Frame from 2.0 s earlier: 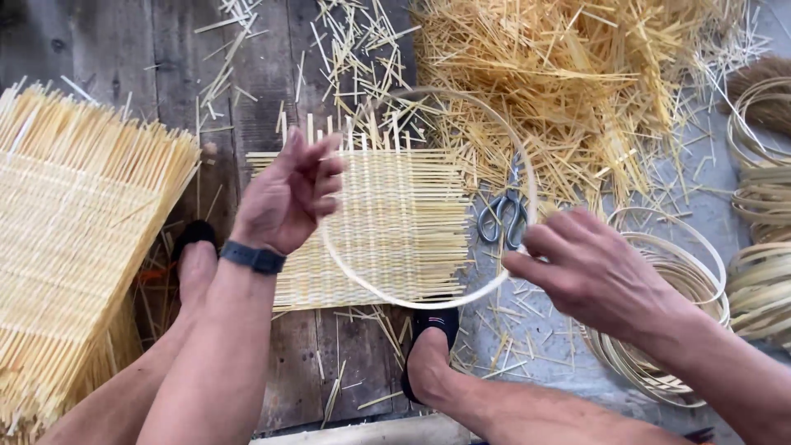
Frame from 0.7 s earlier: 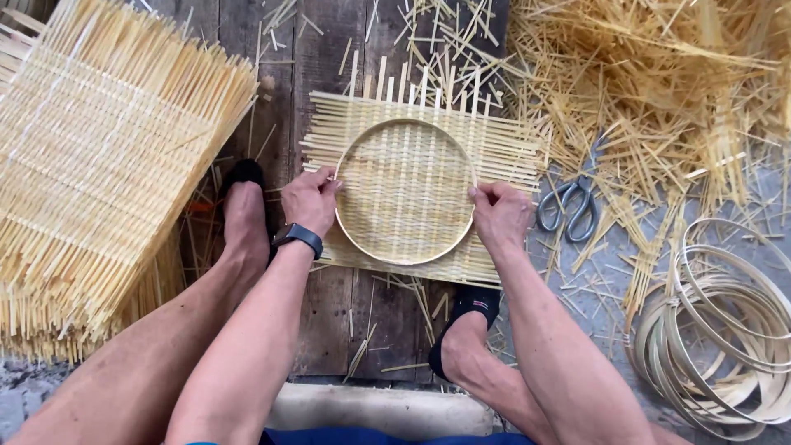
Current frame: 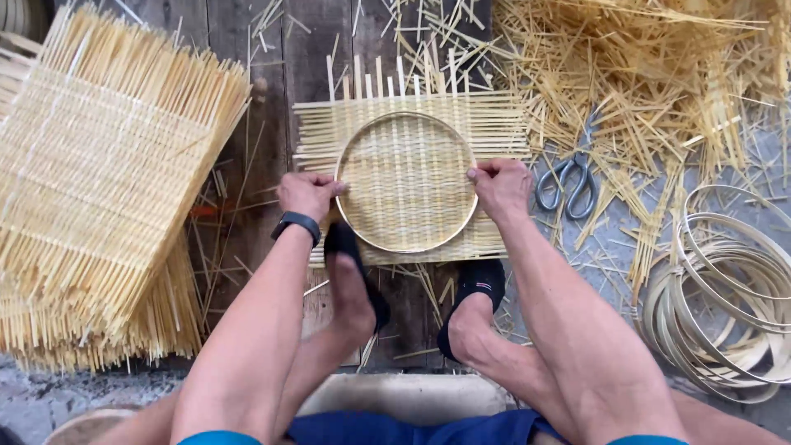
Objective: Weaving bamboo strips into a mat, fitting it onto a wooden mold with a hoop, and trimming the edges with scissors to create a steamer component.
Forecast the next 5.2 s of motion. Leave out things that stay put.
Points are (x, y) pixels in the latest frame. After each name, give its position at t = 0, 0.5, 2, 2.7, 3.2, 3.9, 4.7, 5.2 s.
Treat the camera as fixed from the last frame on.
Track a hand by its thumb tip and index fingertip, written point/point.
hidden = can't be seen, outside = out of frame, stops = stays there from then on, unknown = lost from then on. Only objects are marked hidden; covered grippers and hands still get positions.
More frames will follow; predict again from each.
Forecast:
thin bamboo hoop: (407, 182) (405, 179) (401, 171) (400, 194) (404, 190) (403, 204) (394, 186) (397, 190)
woven bamboo mat: (407, 177) (404, 172) (401, 163) (400, 189) (405, 186) (403, 199) (391, 186) (393, 191)
left hand: (342, 188)/(330, 182) (340, 187)/(333, 181) (392, 119)/(396, 118) (400, 115)/(386, 136) (401, 114)/(388, 135) (402, 116)/(389, 134) (332, 129)/(333, 154) (329, 132)/(331, 157)
right hand: (470, 172)/(478, 169) (468, 166)/(474, 165) (405, 159)/(403, 135) (438, 132)/(455, 145) (444, 124)/(458, 144) (449, 140)/(446, 155) (338, 124)/(353, 130) (341, 126)/(357, 135)

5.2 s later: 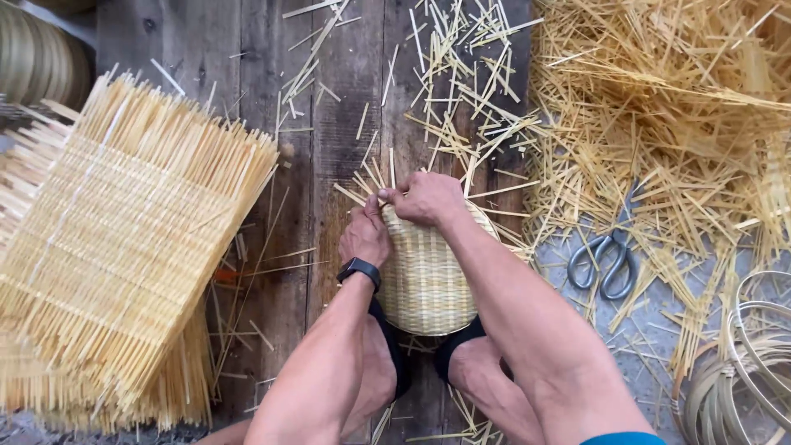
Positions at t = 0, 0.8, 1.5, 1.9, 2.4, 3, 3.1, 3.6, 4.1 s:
thin bamboo hoop: (433, 263) (432, 266) (465, 254) (472, 244) (475, 247) (485, 254) (485, 252) (478, 256) (475, 253)
woven bamboo mat: (429, 267) (432, 266) (460, 253) (469, 243) (471, 246) (482, 256) (482, 253) (475, 258) (473, 255)
round wooden mold: hidden hidden (465, 252) (473, 241) (475, 245) (486, 253) (486, 251) (480, 255) (477, 252)
metal scissors: (612, 246) (612, 246) (591, 251) (590, 269) (559, 341) (590, 336) (613, 353) (597, 285) (591, 280)
left hand: (368, 199)/(366, 216) (379, 221)/(373, 229) (437, 323)/(448, 310) (491, 290)/(481, 224) (509, 285)/(484, 219) (528, 287)/(465, 216) (527, 286)/(475, 219) (514, 283)/(477, 216) (485, 283)/(485, 226)
right hand: (381, 197)/(396, 202) (430, 178)/(428, 167) (583, 285)/(613, 281) (582, 296)/(583, 297) (554, 360)/(578, 352) (587, 356)/(614, 361) (592, 361)/(609, 367) (581, 301)/(583, 311) (577, 301)/(587, 313)

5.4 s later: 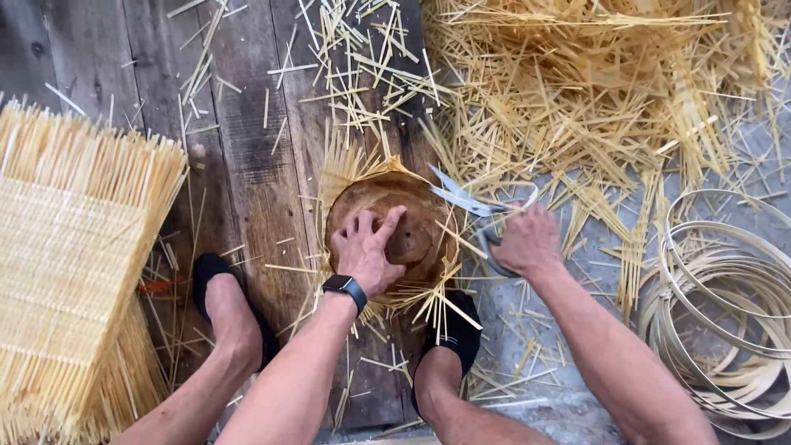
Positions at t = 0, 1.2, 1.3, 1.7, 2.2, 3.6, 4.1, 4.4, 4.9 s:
thin bamboo hoop: (391, 235) (387, 243) (388, 245) (386, 247) (390, 253) (378, 248) (382, 245) stops
round wooden mold: (392, 234) (387, 243) (389, 245) (387, 246) (390, 253) (379, 249) (382, 246) stops
metal scissors: (482, 215) (478, 208) (473, 210) (480, 218) (461, 213) (448, 208) (455, 205) (466, 208) (451, 204)
left hand: (400, 272)/(401, 210) (398, 292)/(409, 243) (398, 292)/(412, 244) (414, 262)/(357, 207) (401, 281)/(386, 209) (383, 293)/(399, 231) (407, 280)/(397, 222) (400, 292)/(406, 233) (410, 278)/(383, 203)
right hand: (491, 234)/(515, 221) (501, 210)/(514, 209) (477, 212)/(505, 202) (488, 225)/(516, 206) (466, 211)/(498, 178) (470, 220)/(481, 203) (485, 216)/(493, 201) (475, 218)/(497, 203) (483, 213)/(499, 198)

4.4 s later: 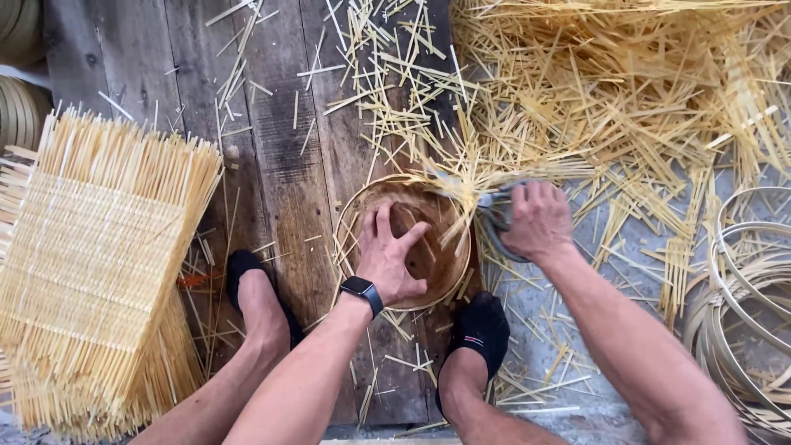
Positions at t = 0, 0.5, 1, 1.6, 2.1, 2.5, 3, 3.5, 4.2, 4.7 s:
thin bamboo hoop: (404, 244) (409, 242) (407, 243) (411, 260) (423, 267) (426, 268) (430, 238) (426, 221) (427, 256) (450, 228)
round wooden mold: (405, 244) (409, 243) (407, 246) (412, 261) (426, 268) (429, 270) (430, 262) (428, 250) (428, 281) (451, 254)
metal scissors: (483, 201) (470, 197) (469, 198) (583, 188) (570, 220) stops
left hand: (421, 287)/(427, 228) (431, 274)/(403, 198) (408, 287)/(427, 214) (401, 222)/(369, 197) (446, 202)/(432, 199) (435, 197)/(426, 192) (370, 246)/(372, 229) (394, 237)/(399, 210) (416, 264)/(417, 227) (407, 258)/(408, 228)
right hand: (499, 214)/(521, 198) (507, 209)/(523, 193) (514, 214)/(521, 207) (577, 219)/(612, 213) (475, 238)/(483, 233) (478, 242)/(488, 239) (478, 260)/(485, 223) (456, 233)/(451, 208) (460, 252)/(440, 219) (476, 247)/(482, 211)

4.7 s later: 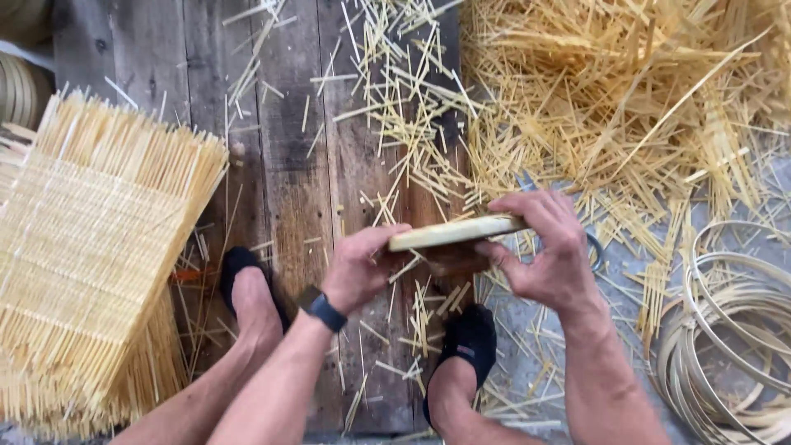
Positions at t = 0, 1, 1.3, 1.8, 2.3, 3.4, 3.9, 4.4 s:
thin bamboo hoop: (455, 231) (459, 198) (419, 230) (414, 229) (418, 230) (426, 233) (374, 193) (283, 154)
woven bamboo mat: hidden (455, 207) (420, 229) (412, 229) (417, 232) (427, 232) (374, 193) (282, 154)
round wooden mold: (455, 256) (456, 174) hidden hidden hidden hidden (412, 225) (412, 225)
left hand: (408, 259)/(411, 230) (409, 212)/(397, 146) (412, 184)/(385, 146) (404, 221)/(392, 184) (395, 187)/(400, 172) (387, 205)/(363, 201) (269, 185)/(284, 169) (267, 217)/(263, 204)
right hand: (477, 251)/(487, 217) (487, 241)/(501, 222) (473, 238)/(469, 239) (419, 215)/(436, 146) (429, 208)/(430, 166) (459, 229)/(479, 213) (485, 202)/(472, 180) (460, 260)/(453, 246)

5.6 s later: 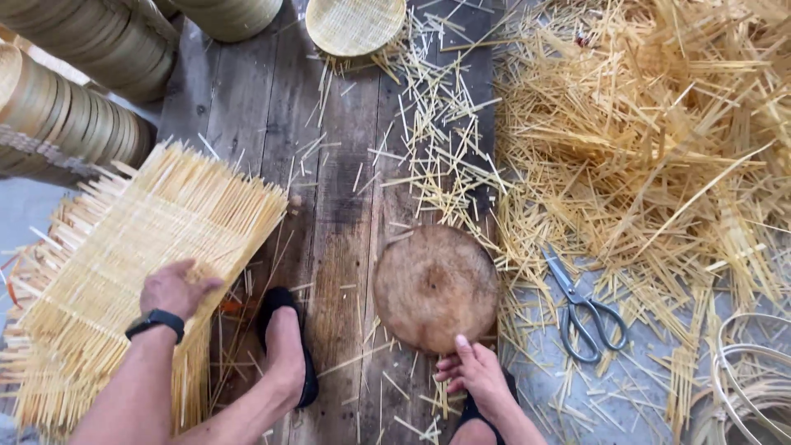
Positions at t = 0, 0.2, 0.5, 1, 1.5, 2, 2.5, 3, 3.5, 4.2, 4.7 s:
woven bamboo mat: (151, 257) (151, 252) (133, 270) (102, 284) (434, 292) (440, 286) (435, 287) (454, 293) stops
thin bamboo hoop: hidden hidden hidden hidden hidden (781, 389) (781, 389) (781, 389) outside outside outside
left hand: (220, 282)/(190, 262) (217, 277)/(188, 260) (214, 287)/(185, 265) (139, 256)/(133, 232) (414, 383)/(440, 361) (394, 308)/(366, 276) (397, 309)/(370, 274) (424, 358)/(445, 304) (451, 356)/(459, 301) (483, 339)/(495, 370) (450, 298)/(457, 375)
right hand: (463, 338)/(454, 357) (445, 350)/(441, 366) (446, 358)/(440, 365) (463, 356)/(456, 362) (530, 324)/(520, 318) (529, 319)/(557, 302) (462, 331)/(494, 302) (604, 339)/(628, 328) (775, 403)/(776, 404) (517, 410)/(531, 386) (472, 398)/(485, 399)

